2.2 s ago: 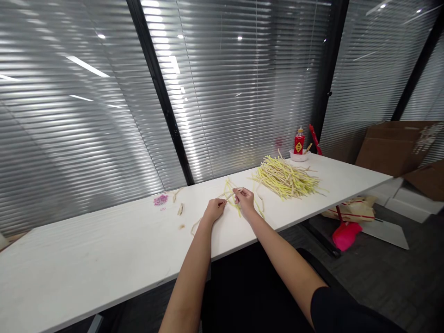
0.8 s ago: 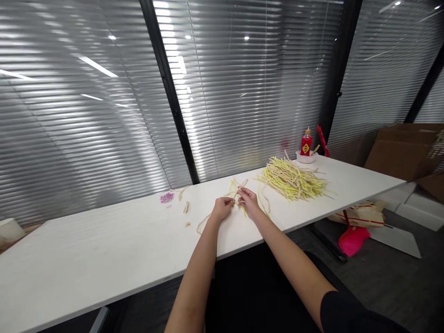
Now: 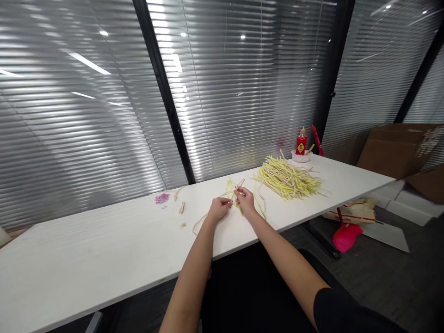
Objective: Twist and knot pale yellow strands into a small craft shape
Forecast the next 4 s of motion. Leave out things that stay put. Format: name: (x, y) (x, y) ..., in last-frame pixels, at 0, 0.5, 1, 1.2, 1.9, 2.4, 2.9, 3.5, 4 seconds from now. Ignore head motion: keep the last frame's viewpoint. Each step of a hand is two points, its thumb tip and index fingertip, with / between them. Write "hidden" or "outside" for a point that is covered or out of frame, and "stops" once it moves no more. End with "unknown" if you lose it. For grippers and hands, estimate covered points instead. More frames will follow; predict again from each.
long pale beige strand: (231, 200) (232, 200) (227, 196) stops
left hand: (231, 203)/(233, 203) (231, 201)/(232, 202) (226, 195)/(226, 195) (226, 194)/(225, 194) (223, 193)/(221, 192) (222, 193)/(221, 192) (220, 192)/(218, 192) (222, 192)/(221, 192) (221, 190)/(225, 191)
right hand: (235, 190)/(236, 190) (238, 190)/(238, 189) (237, 193)/(235, 190) (236, 194)/(233, 190) (232, 200)/(228, 201) (232, 200)/(227, 201) (226, 202)/(224, 194) (229, 200)/(225, 199) (226, 199)/(226, 204)

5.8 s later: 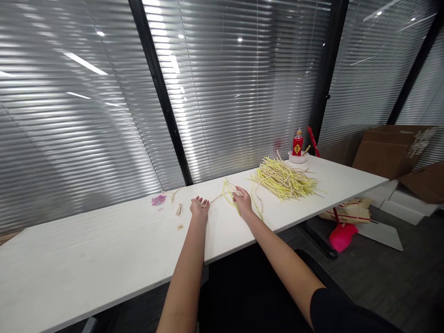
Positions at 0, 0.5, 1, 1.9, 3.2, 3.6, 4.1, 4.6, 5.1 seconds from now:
long pale beige strand: (212, 202) (208, 206) (210, 208) (210, 208) (210, 208) (220, 202) (203, 200) (203, 219) (216, 202)
left hand: (195, 198)/(199, 196) (197, 200)/(194, 195) (191, 204)/(189, 203) (205, 204)/(203, 205) (94, 241)/(100, 226) (214, 203)/(212, 200) (197, 200)/(199, 199) (191, 190)/(190, 191) (201, 196)/(198, 197)

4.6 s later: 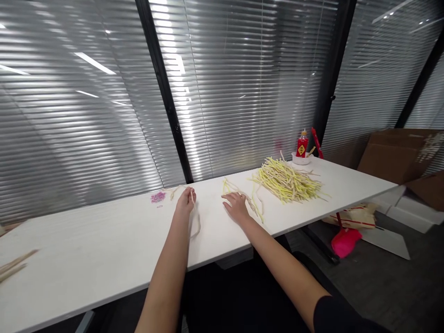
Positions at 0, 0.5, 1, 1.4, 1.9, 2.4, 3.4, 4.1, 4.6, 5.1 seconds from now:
long pale beige strand: (197, 214) (210, 196) (209, 202) (210, 201) (214, 201) (214, 202) (216, 204) (214, 198) (217, 198) (215, 193)
left hand: (190, 187)/(190, 188) (200, 194)/(197, 194) (197, 195)/(193, 197) (195, 196)/(192, 197) (199, 197)/(195, 196) (199, 195)/(198, 196) (201, 194)/(200, 195) (198, 194)/(198, 195) (199, 194)/(198, 194) (202, 190)/(202, 191)
right hand: (226, 202)/(222, 198) (226, 199)/(225, 194) (231, 202)/(224, 199) (227, 201)/(224, 198) (231, 194)/(229, 193) (237, 190)/(235, 190) (238, 190)/(240, 189) stops

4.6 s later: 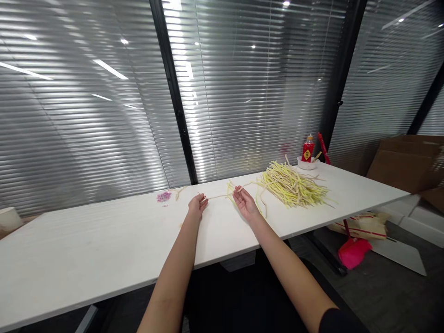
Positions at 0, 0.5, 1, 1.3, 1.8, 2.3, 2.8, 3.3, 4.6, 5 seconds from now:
long pale beige strand: (223, 196) (222, 191) (226, 185) (228, 184) (231, 188) (230, 199) (229, 196) (229, 191) (231, 195) (230, 197)
left hand: (204, 195)/(203, 195) (206, 191)/(206, 192) (217, 196)/(217, 193) (223, 201)/(222, 197) (227, 207)/(228, 202) (229, 210)/(230, 203) (229, 210)/(230, 201) (227, 207)/(225, 199) (228, 211)/(230, 203) (228, 205)/(230, 203)
right hand: (241, 191)/(241, 188) (241, 192)/(242, 189) (239, 193)/(240, 190) (235, 197)/(237, 192) (231, 199)/(232, 195) (231, 201)/(231, 199) (231, 200)/(231, 198) (235, 194)/(237, 192) (232, 197)/(231, 195) (231, 198)/(231, 195)

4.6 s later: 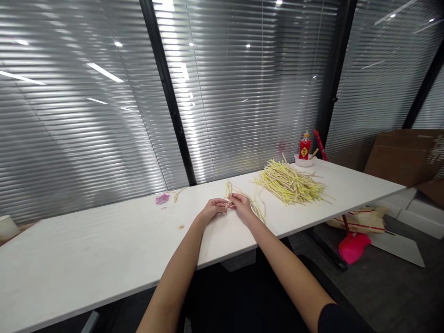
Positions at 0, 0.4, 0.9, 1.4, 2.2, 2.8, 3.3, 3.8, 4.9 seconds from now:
long pale beige strand: (230, 195) (228, 197) (226, 196) (226, 197) (230, 204) (228, 216) (228, 218) (228, 219) (224, 215)
left hand: (226, 211)/(228, 203) (227, 205)/(228, 203) (229, 208)/(230, 208) (228, 208)/(229, 209) (228, 211)/(230, 212) (226, 199)/(229, 199) (223, 198)/(225, 200) (224, 197)/(225, 199) (215, 193)/(217, 194)
right hand: (230, 197)/(229, 195) (229, 199)/(229, 195) (227, 201)/(227, 197) (227, 200)/(226, 198) (230, 198)/(228, 198) (225, 203)/(225, 206) (224, 206)/(225, 208) (224, 206)/(224, 207) (223, 206)/(221, 207)

